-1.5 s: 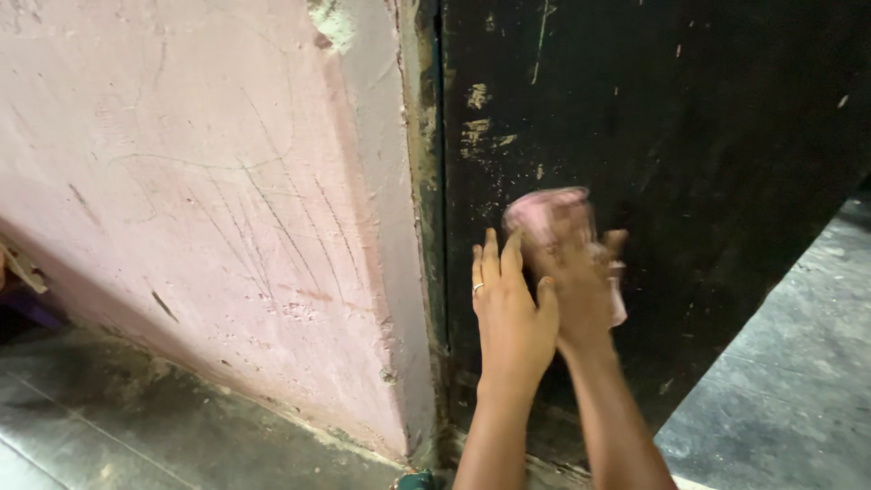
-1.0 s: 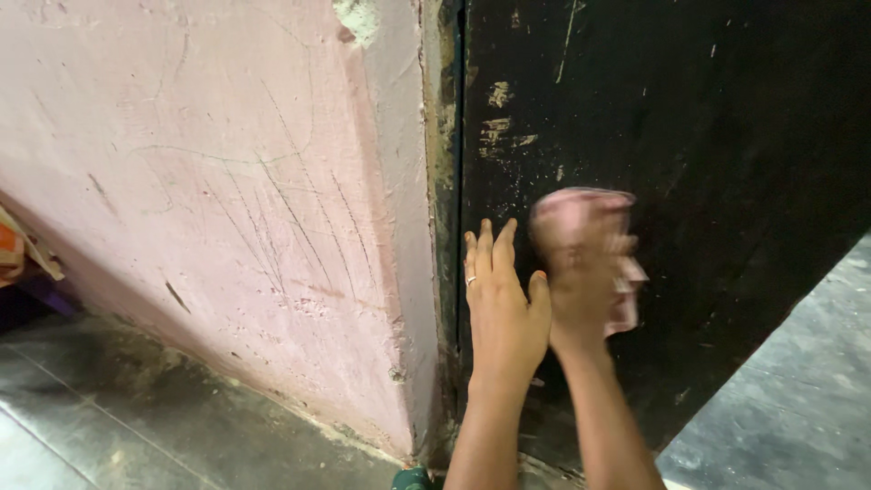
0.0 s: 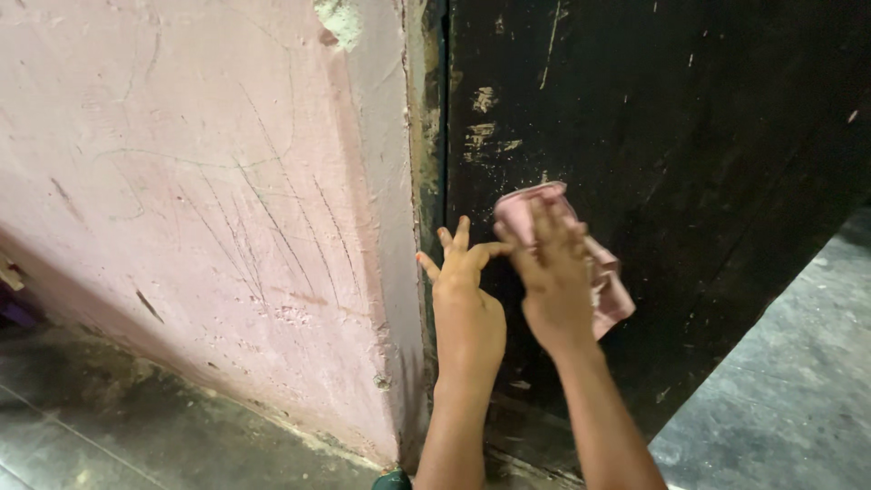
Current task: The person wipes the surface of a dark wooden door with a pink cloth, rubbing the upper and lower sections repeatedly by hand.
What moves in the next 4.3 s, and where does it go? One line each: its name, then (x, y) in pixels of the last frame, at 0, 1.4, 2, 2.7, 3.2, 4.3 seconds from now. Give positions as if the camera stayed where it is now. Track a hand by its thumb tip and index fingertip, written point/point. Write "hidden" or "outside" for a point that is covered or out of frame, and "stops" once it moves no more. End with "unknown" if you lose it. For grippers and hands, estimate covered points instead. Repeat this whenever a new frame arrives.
pink cloth: (561, 248) (511, 331) (716, 215) (688, 279) (528, 276) (627, 296)
left hand: (475, 298)/(503, 250) (429, 246)/(431, 226) (488, 254)/(492, 235) (500, 257)/(501, 237) (502, 256)/(506, 240) (534, 264)/(536, 246)
right hand: (543, 262)/(502, 219) (499, 336)/(476, 314) (651, 230)/(711, 202) (644, 289)/(670, 263) (492, 297)/(514, 261) (588, 298)/(653, 288)

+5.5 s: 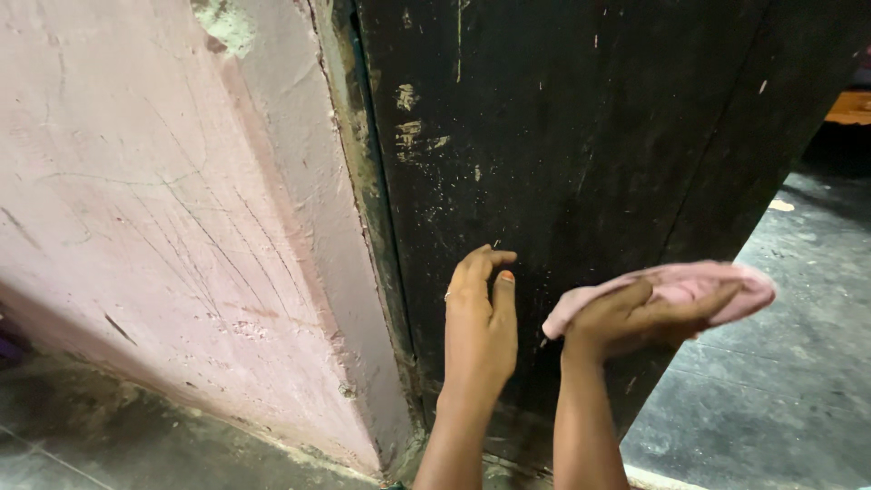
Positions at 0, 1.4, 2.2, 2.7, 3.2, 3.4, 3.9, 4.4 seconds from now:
pink cloth: (667, 293) (559, 227) (529, 232) (655, 261) (635, 238) (635, 226) (533, 260) (559, 251)
left hand: (504, 272)/(507, 255) (472, 264)/(471, 245) (474, 268)/(474, 248) (458, 261)/(458, 245) stops
right hand: (649, 286)/(728, 275) (524, 260)/(513, 195) (493, 247)/(527, 223) (637, 231)/(652, 210) (669, 226)/(685, 217) (654, 231)/(660, 215) (499, 269)/(504, 235) (538, 259)/(546, 246)

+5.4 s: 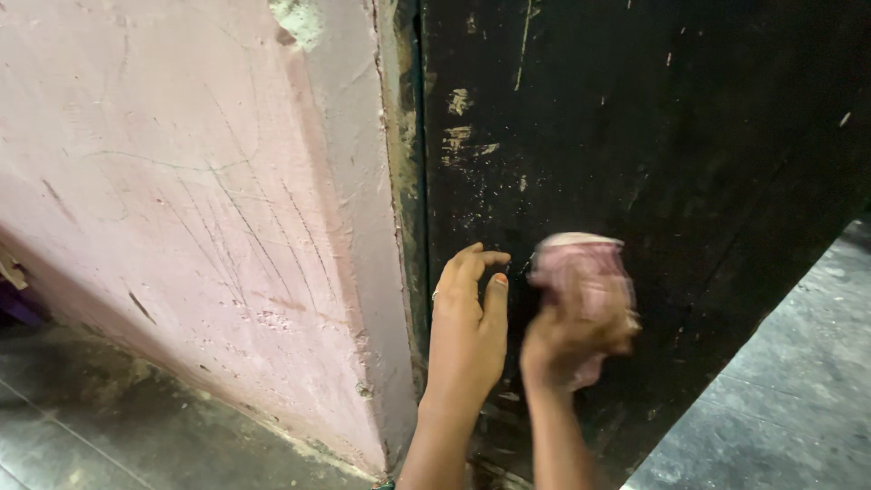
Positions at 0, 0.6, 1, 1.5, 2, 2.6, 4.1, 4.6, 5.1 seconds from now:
pink cloth: (585, 286) (687, 277) (687, 280) (683, 268) (635, 278) (553, 296) (580, 271) (708, 276) (614, 270)
left hand: (497, 279)/(499, 259) (474, 270)/(475, 253) (467, 273)/(470, 259) (476, 274)/(478, 261) (471, 275)/(475, 259) (479, 276)/(483, 262) (463, 274)/(468, 262) (449, 267)/(456, 259) (451, 269)/(461, 259)
right hand: (560, 299)/(576, 267) (664, 282)/(666, 273) (625, 280)/(666, 259) (646, 278)/(713, 266) (611, 269)/(611, 241) (524, 301)/(508, 266) (543, 278)/(562, 248) (695, 276)/(753, 260) (587, 277)/(613, 246)

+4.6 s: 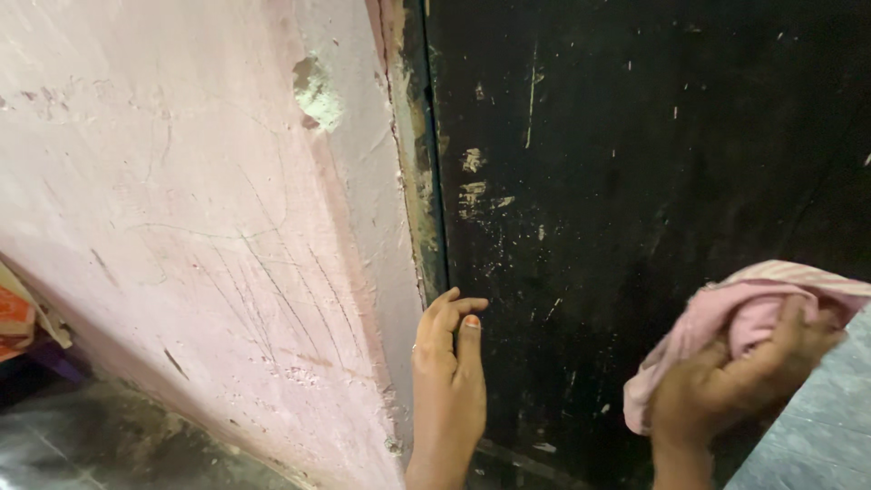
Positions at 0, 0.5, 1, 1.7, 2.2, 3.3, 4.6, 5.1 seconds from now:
pink cloth: (735, 320) (636, 313) (583, 319) (693, 239) (470, 195) (540, 360) (676, 388) outside
left hand: (468, 315)/(474, 306) (469, 317)/(480, 306) (467, 316)/(479, 305) (380, 312)/(406, 298) (363, 309)/(394, 293) (477, 353)/(477, 336) (565, 382)/(538, 328) (555, 399)/(540, 330)
right hand: (720, 319)/(781, 303) (608, 320)/(632, 288) (560, 319)/(544, 282) (664, 251)/(727, 241) (435, 200)/(415, 167) (500, 366)/(497, 353) (649, 396)/(711, 394) outside

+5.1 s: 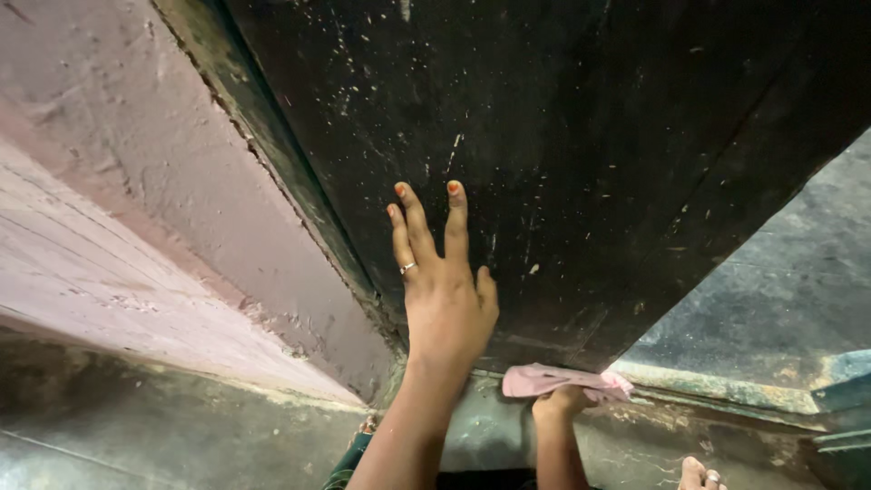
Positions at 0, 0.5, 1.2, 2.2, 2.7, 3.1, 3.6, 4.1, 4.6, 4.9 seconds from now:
pink cloth: (565, 382) (591, 355) (569, 385) (582, 344) (528, 358) (638, 307) (617, 282) (595, 279) (614, 261) (566, 277)
left hand: (483, 271)/(449, 185) (475, 271)/(444, 184) (469, 268)/(440, 185) (473, 279)/(439, 187) (461, 282)/(438, 187) (455, 278)/(447, 185) (451, 278)/(447, 186) stops
right hand: (581, 355)/(586, 356) (602, 343)/(624, 365) (597, 370)/(601, 361) (552, 338)/(602, 343) (516, 351)/(557, 348) (587, 301)/(615, 292) (552, 274)/(646, 267) (552, 270)/(595, 253) (559, 256)/(623, 234) (509, 286)/(565, 255)

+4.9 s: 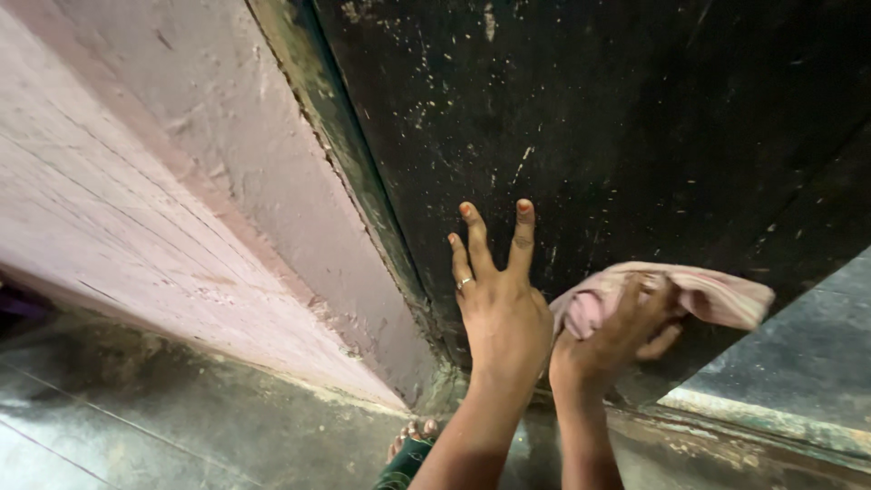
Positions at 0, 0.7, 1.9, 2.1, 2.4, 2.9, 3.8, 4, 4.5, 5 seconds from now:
pink cloth: (640, 297) (643, 259) (749, 126) (655, 125) (799, 78) (823, 102) (505, 365) (521, 329) (494, 318) (549, 386)
left hand: (515, 289)/(524, 200) (532, 294)/(531, 203) (534, 322)/(532, 215) (536, 320)/(533, 213) (543, 317)/(539, 211) (533, 304)/(528, 203) (419, 280)/(374, 245) (417, 275)/(378, 240) (419, 274)/(377, 246) (431, 272)/(394, 242)
right hand: (577, 301)/(640, 274) (565, 277)/(651, 253) (702, 172)/(723, 95) (598, 164)/(604, 132) (724, 93)/(773, 33) (754, 79)/(757, 43) (508, 361)/(483, 338) (528, 356)/(483, 325) (491, 336)/(472, 301) (483, 379)/(489, 363)

